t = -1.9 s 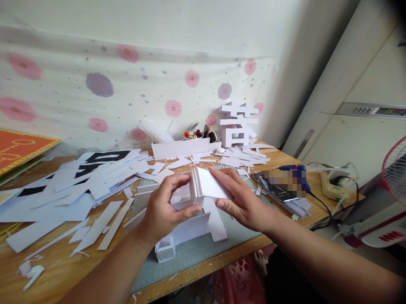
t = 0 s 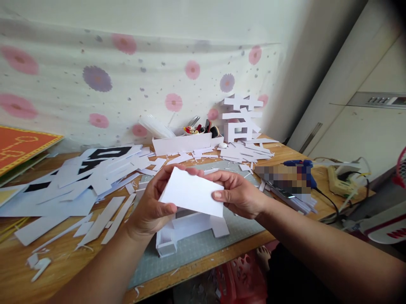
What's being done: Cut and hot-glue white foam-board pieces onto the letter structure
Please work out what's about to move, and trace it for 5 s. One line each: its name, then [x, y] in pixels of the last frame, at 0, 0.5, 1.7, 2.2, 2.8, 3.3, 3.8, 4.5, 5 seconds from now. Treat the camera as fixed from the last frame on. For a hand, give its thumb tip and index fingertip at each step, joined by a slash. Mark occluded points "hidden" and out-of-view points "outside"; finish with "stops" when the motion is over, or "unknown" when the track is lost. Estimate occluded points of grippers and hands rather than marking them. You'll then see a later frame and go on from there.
longer white foam-board piece: [195, 192] [194, 199] [223, 182] [218, 197] [213, 203] [209, 203] [208, 203] [204, 189] [198, 182]
shorter white foam-board piece: [169, 186] [166, 195] [178, 187] [182, 181] [183, 186] [188, 194] [191, 199] [182, 186] [169, 182]
left hand: [179, 209]/[183, 170] [178, 221]/[184, 176] [183, 180]/[187, 193] [188, 179]/[192, 167] [191, 186]/[197, 179] [190, 195]/[200, 189] [195, 198]/[202, 193] [193, 189]/[197, 190] [189, 178]/[184, 176]
right hand: [214, 200]/[203, 180] [214, 206]/[207, 189] [222, 168]/[220, 176] [220, 189]/[215, 187] [218, 210]/[209, 200] [214, 215]/[205, 203] [213, 214]/[206, 204] [250, 174]/[240, 167] [308, 177]/[314, 177]

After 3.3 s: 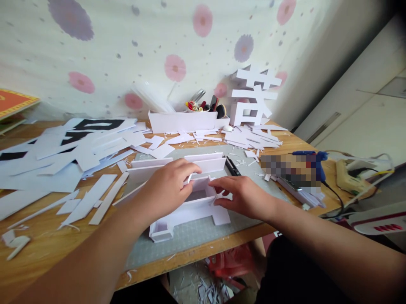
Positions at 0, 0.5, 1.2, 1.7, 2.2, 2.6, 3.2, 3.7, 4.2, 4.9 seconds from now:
blue hot glue gun: [313, 161] [313, 161] [313, 161] [311, 158] [308, 163] [299, 174] [278, 175] [275, 179] [274, 183] [271, 185]
longer white foam-board piece: [211, 189] [209, 189] [210, 175] [202, 166] [195, 159] [199, 166] [199, 169] [196, 167] [192, 163] [191, 161]
shorter white foam-board piece: [188, 178] [191, 184] [183, 170] [166, 164] [170, 173] [175, 176] [174, 179] [173, 177] [171, 176] [169, 176]
left hand: [191, 179]/[202, 174] [196, 184]/[204, 179] [197, 174]/[202, 176] [193, 161]/[184, 157] [191, 158]/[183, 160] [193, 161]/[182, 165] [193, 162]/[184, 165] [190, 160]/[180, 164] [185, 156]/[181, 158] [182, 156]/[177, 159]
right hand: [216, 202]/[207, 190] [215, 202]/[207, 190] [269, 161]/[256, 152] [317, 169]/[323, 170] unknown

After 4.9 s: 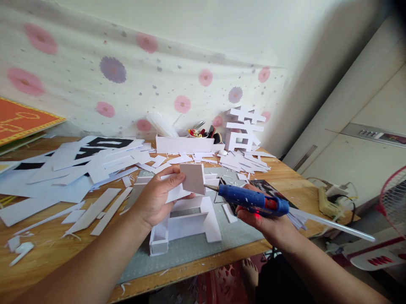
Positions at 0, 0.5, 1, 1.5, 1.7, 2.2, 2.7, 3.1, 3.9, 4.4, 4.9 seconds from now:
blue hot glue gun: [252, 200] [251, 202] [247, 201] [228, 203] [227, 203] [226, 201] [231, 195] [234, 194] [235, 211] [241, 209] [247, 206]
longer white foam-board piece: [192, 178] [190, 176] [187, 172] [188, 170] stops
left hand: [187, 174]/[182, 176] [185, 172]/[182, 171] stops
right hand: [237, 211]/[247, 211] [236, 212]/[251, 215] [235, 210]/[242, 212] [233, 216]/[232, 212] [231, 215]/[231, 212] [229, 213]/[228, 209] [231, 208]/[231, 206] [232, 208]/[230, 205] [240, 225]/[234, 219] [244, 223]/[242, 220] [246, 222]/[246, 219]

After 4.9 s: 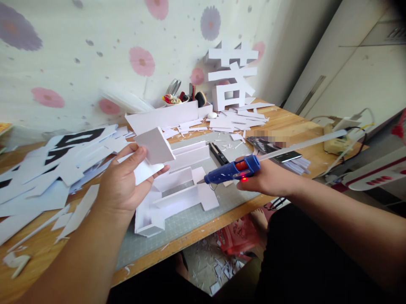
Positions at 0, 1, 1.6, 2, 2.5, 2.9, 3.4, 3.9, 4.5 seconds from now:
blue hot glue gun: [233, 171] [226, 179] [231, 173] [295, 115] [295, 127] [297, 133] stops
longer white foam-board piece: [155, 146] [155, 147] [154, 146] [150, 146] [154, 148] [162, 154] [175, 189] [206, 167] [200, 175]
shorter white foam-board piece: [145, 169] [145, 170] [144, 170] [137, 169] [140, 168] [143, 170] [140, 177] [146, 164] [165, 177]
left hand: [149, 146]/[142, 148] [151, 145]/[142, 149] [150, 146]/[141, 150] [143, 145]/[136, 147] [147, 145]/[138, 148] [152, 149]/[149, 151] [169, 176]/[173, 174] [169, 162]/[169, 160] [185, 188]/[181, 174]
right hand: [239, 186]/[239, 182] [238, 190]/[236, 186] [240, 184]/[238, 181] [283, 133]/[285, 131] [287, 130]/[289, 126] unknown

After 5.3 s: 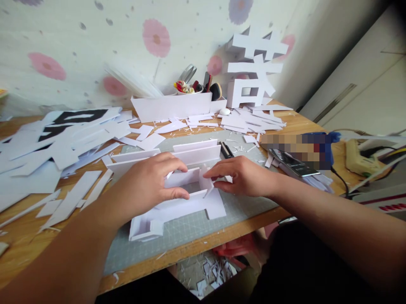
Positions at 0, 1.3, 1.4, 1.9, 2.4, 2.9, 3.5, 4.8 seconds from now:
shorter white foam-board piece: [170, 174] [173, 174] [173, 174] [174, 174] [175, 172] [174, 173] [174, 173] [170, 183]
left hand: [191, 193]/[186, 173] [189, 193]/[186, 175] [189, 193]/[185, 175] [189, 194]/[186, 176] [190, 194]/[186, 176] [190, 194]/[186, 176] [189, 193]/[185, 176] [177, 172]/[183, 158]
right hand: [216, 184]/[203, 182] [212, 186]/[210, 186] [211, 185]/[210, 188] [208, 188]/[208, 187] [205, 194]/[205, 183] [209, 194]/[209, 197] [211, 189]/[206, 196] [189, 182]/[177, 160]

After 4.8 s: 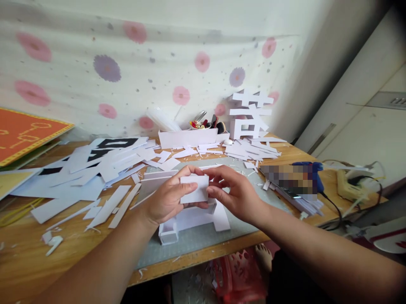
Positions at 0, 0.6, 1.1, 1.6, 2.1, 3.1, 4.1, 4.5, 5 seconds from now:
blue hot glue gun: [311, 173] [311, 173] [311, 173] [311, 173] [290, 175] [225, 182] [218, 188] [207, 190] [204, 188]
shorter white foam-board piece: [195, 189] [200, 185] [196, 180] [185, 166] [174, 166] [171, 193] [173, 199] stops
left hand: [201, 182]/[202, 174] [191, 186]/[207, 175] [194, 188]/[196, 165] [185, 170]/[183, 150] [174, 173]/[175, 152] [166, 205]/[179, 174] [173, 212]/[181, 182] stops
right hand: [207, 190]/[200, 175] [208, 181]/[211, 179] [230, 161]/[229, 158] unknown

